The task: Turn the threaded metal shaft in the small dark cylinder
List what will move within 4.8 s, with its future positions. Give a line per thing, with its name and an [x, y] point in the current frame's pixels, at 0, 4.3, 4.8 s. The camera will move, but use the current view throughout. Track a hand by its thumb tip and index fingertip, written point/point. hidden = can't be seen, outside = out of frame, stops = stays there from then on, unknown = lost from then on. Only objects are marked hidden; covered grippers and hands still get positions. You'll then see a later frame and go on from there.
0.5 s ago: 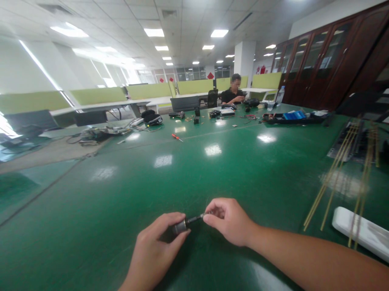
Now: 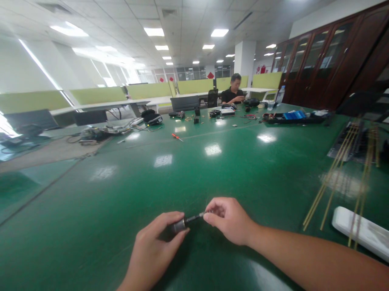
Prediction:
right hand: [204, 217]/[206, 218] [195, 256]/[195, 249] [204, 229]/[199, 222]

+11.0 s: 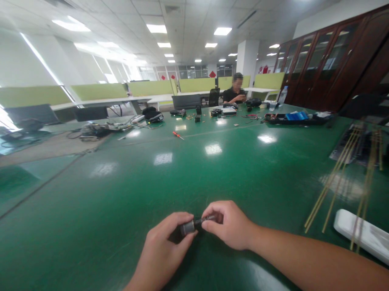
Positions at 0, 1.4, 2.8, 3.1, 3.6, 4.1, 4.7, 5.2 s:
left hand: [192, 229]/[193, 221] [189, 228]/[190, 219] [187, 227]/[188, 218] stops
right hand: [204, 226]/[202, 225] [204, 224]/[203, 223] [204, 223]/[204, 222] [204, 223]/[204, 221] [205, 222]/[205, 220] stops

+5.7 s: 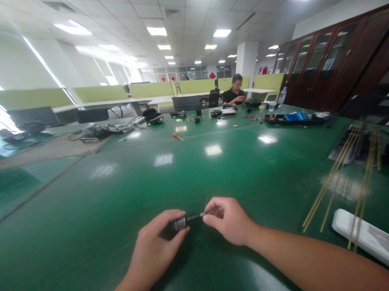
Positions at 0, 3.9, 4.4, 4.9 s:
right hand: [204, 219]/[205, 217] [209, 199]/[205, 216] [208, 201]/[204, 217] [208, 217]/[204, 212]

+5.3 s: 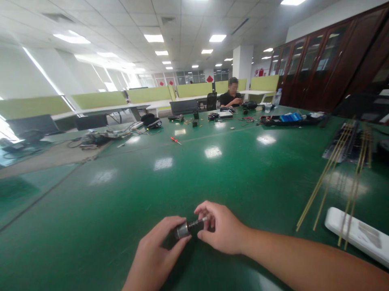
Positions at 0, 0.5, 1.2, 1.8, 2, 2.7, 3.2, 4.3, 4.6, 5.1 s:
left hand: [186, 233]/[186, 222] [190, 237]/[190, 227] [190, 239]/[191, 227] [189, 238]/[191, 227] [189, 237]/[191, 227] stops
right hand: [200, 238]/[195, 217] [200, 239]/[195, 227] [197, 236]/[195, 235] [197, 235]/[194, 235] [197, 236]/[194, 236] [197, 234]/[195, 235] stops

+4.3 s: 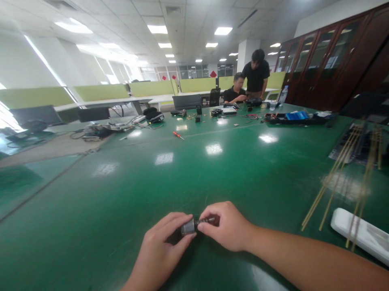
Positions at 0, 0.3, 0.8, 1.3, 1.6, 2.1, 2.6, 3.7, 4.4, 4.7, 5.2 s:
left hand: [191, 230]/[193, 220] [190, 230]/[193, 220] [190, 230]/[192, 219] [191, 229]/[193, 218] [190, 229]/[193, 218] [189, 230]/[192, 218] [189, 229]/[192, 219] [187, 229]/[189, 218] [186, 228]/[188, 217] stops

